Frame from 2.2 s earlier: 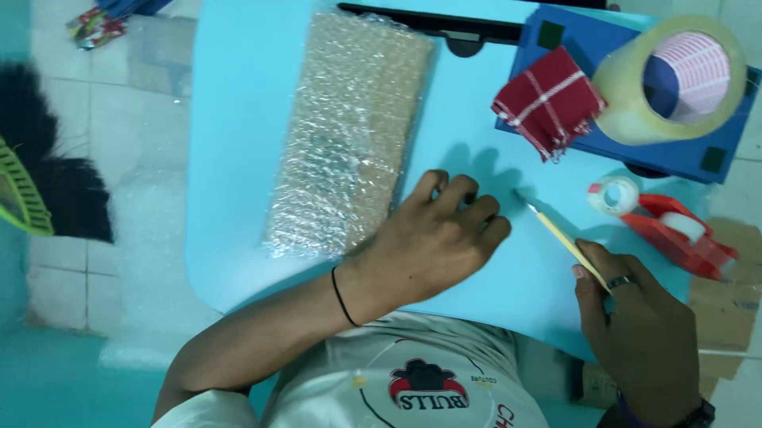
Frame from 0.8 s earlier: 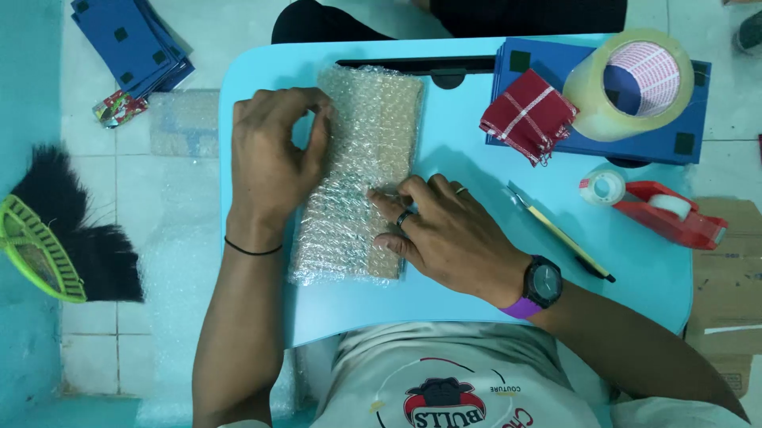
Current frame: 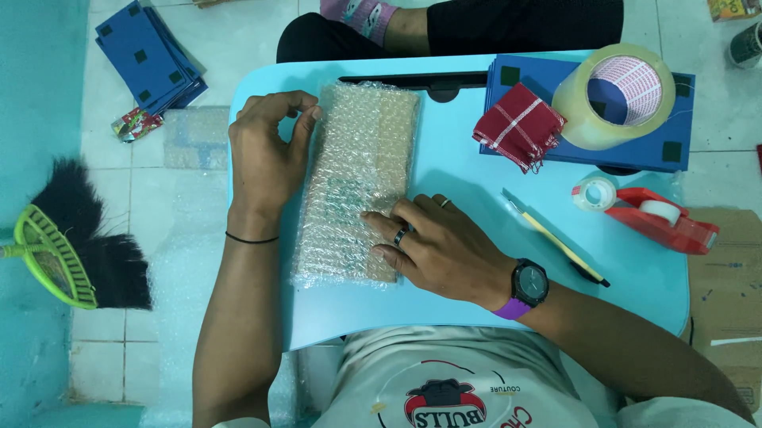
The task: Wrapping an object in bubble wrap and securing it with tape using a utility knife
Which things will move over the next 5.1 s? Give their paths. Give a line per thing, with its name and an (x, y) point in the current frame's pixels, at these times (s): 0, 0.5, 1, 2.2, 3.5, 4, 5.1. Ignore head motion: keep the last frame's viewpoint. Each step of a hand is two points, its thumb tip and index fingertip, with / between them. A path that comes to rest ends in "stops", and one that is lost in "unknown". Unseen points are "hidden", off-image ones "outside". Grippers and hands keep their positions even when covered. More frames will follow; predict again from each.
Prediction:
bubble-wrapped cardboard package: (355, 183) (358, 183) (362, 183) (362, 183) (357, 182) (360, 183) (368, 205)
red checked cloth: (519, 126) (519, 126) (519, 126) (519, 126) (479, 128) (399, 177) (477, 132)
left hand: (313, 106)/(312, 105) (308, 101)/(305, 104) (303, 99)/(307, 102) (357, 156)/(360, 144) (338, 157)/(323, 103) (354, 175)/(339, 110) (346, 212)/(351, 112)
right hand: (374, 251)/(366, 218) (381, 252)/(364, 225) (450, 226)/(442, 215) (446, 222)/(442, 208) (498, 141)/(485, 126) (431, 183)/(390, 149) (507, 237)/(491, 202)

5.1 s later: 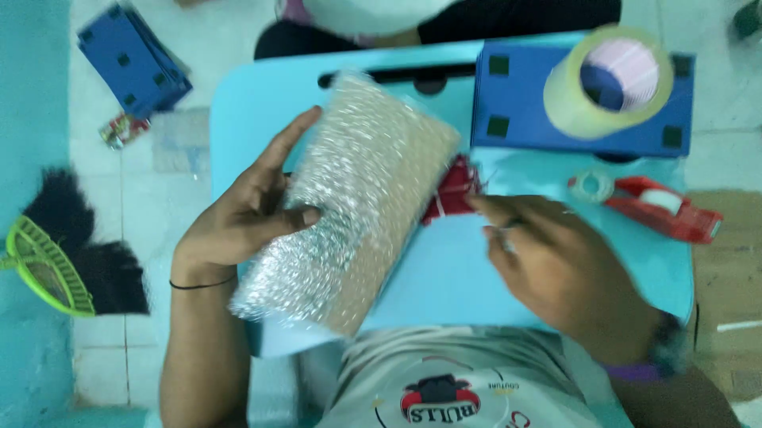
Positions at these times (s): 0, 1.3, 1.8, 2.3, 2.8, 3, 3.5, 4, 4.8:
bubble-wrapped cardboard package: (348, 208) (333, 213) (340, 227) (348, 246) (368, 277) (404, 286) (402, 214) (376, 209) (375, 260)
yellow utility knife: hidden (477, 195) (534, 228) (536, 222) (549, 223) (553, 232) (532, 225) (524, 224) (523, 220)
left hand: (319, 219)/(320, 113) (358, 280)/(344, 218) (395, 279)/(371, 206) (384, 240)/(355, 156) (401, 283)/(389, 230) (403, 305)/(394, 240) (389, 167)/(398, 122) (359, 176)/(372, 141) (332, 275)/(339, 189)
right hand: (492, 236)/(474, 200) (469, 189)/(463, 187) (524, 221)/(513, 216) (543, 234)/(510, 229) (539, 253)/(530, 233) (557, 242)/(533, 229) (533, 239)/(511, 233) (535, 238)/(522, 223) (527, 235)/(520, 217)

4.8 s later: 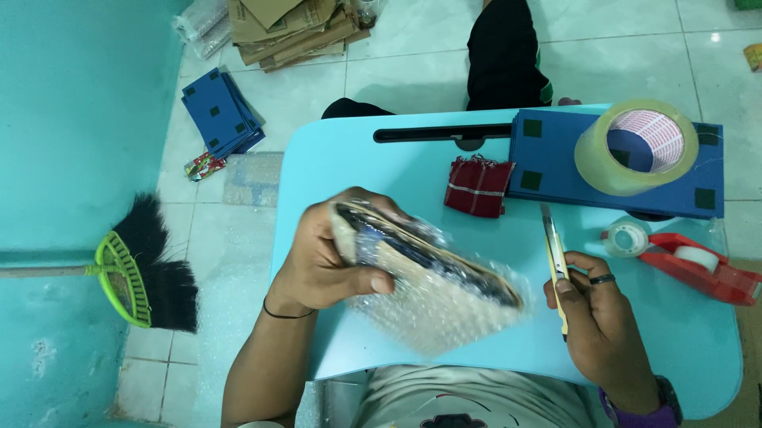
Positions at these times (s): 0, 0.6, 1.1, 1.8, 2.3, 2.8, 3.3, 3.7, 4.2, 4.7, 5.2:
bubble-wrapped cardboard package: (423, 279) (352, 227) (379, 244) (374, 288) (380, 279) (384, 276) (394, 277) (407, 277) (400, 288) (403, 290) (391, 291)
yellow utility knife: (556, 266) (549, 263) (549, 264) (537, 285) (495, 283) (494, 279) (490, 280) (493, 280) (516, 292) (495, 290) (493, 284)
left hand: (388, 286)/(398, 219) (340, 257)/(295, 223) (344, 206)/(333, 157) (398, 237)/(392, 185) (456, 265)/(454, 245) (453, 280)/(460, 248) (454, 280)/(462, 251) (458, 267)/(463, 250) (470, 246)/(474, 247) (466, 248)/(462, 256) (462, 244)/(464, 256)
right hand: (562, 283)/(555, 266) (555, 284)/(549, 262) (556, 286)/(552, 262) (545, 311)/(540, 277) (509, 319)/(503, 277) (516, 306)/(500, 272) (531, 312)/(499, 276) (530, 312)/(505, 280) (542, 324)/(532, 291) (542, 327)/(508, 289) (540, 316)/(509, 285)

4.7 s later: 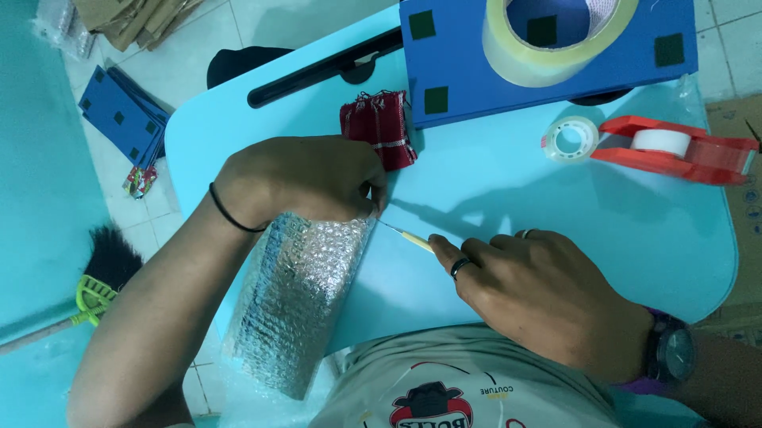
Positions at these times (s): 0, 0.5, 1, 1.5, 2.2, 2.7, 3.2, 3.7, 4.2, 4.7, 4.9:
yellow utility knife: (424, 245) (417, 240) (427, 246) (416, 240) (417, 237) (414, 238) (413, 237) (412, 237) stops
right hand: (484, 273)/(437, 240) (478, 262)/(435, 238) (475, 277)/(444, 240) (478, 263)/(429, 236) (483, 261)/(428, 233) (473, 257)/(425, 231) (471, 258)/(426, 232) (464, 253)/(426, 234) (463, 249)/(417, 229) stops

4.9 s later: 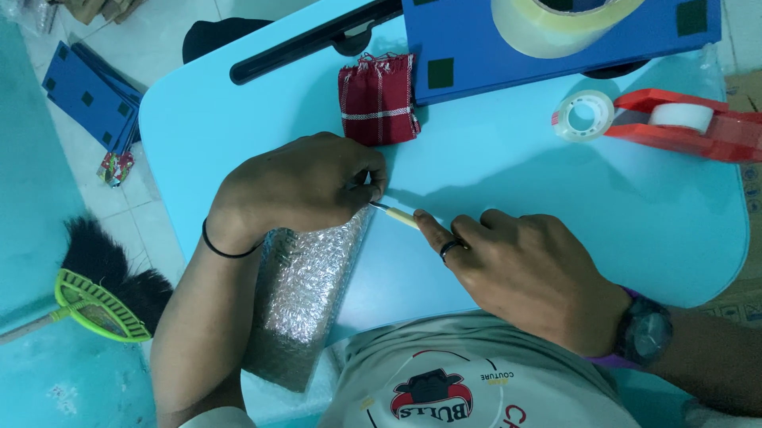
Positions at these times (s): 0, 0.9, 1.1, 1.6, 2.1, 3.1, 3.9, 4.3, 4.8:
yellow utility knife: (410, 221) (413, 220) (419, 222) (411, 217) (413, 216) (420, 217) (429, 220) (431, 226) (422, 223)
left hand: (370, 192)/(371, 203) (368, 192)/(373, 203) (369, 194)/(376, 200) (360, 192)/(369, 202) (363, 191)/(368, 204) (374, 185)/(370, 199) (362, 162)/(367, 170) (364, 192)/(381, 171) (373, 197)/(393, 173)
right hand: (468, 238)/(423, 213) (429, 231)/(485, 268) (441, 238)/(464, 237) (457, 227)/(441, 223) (451, 231)/(446, 225) (444, 234)/(462, 231) (481, 240)/(445, 218) (469, 246)/(454, 228) (477, 239)/(436, 220)

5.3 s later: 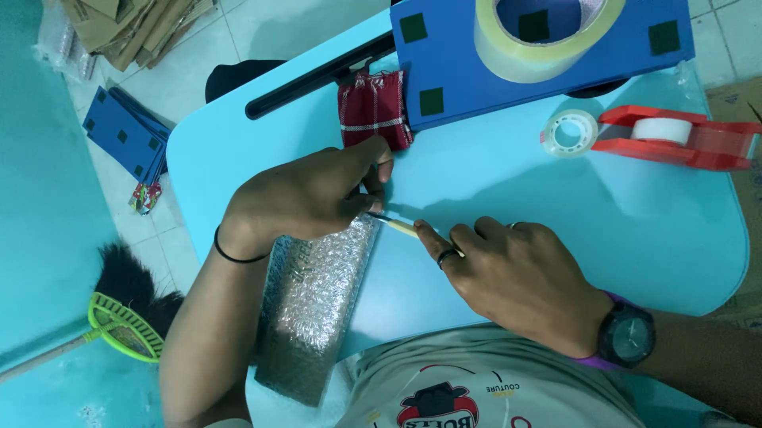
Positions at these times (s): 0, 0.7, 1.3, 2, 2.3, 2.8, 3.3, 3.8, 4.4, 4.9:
yellow utility knife: (412, 231) (412, 228) (413, 227) (413, 224) (436, 218) (485, 225) stops
left hand: (371, 204)/(385, 187) (372, 203)/(381, 182) (380, 195)/(382, 181) (380, 191)/(386, 178) (360, 170)/(373, 151) (230, 242)/(227, 243) (190, 322)/(194, 321) (113, 314)/(106, 280) (159, 161)/(10, 54) (326, 343)/(237, 251)
right hand: (459, 242)/(426, 225) (465, 237)/(426, 224) (465, 238)/(430, 224) (464, 234)/(432, 220) (477, 239)/(452, 211) (503, 254)/(493, 207) (496, 247)/(488, 207) stops

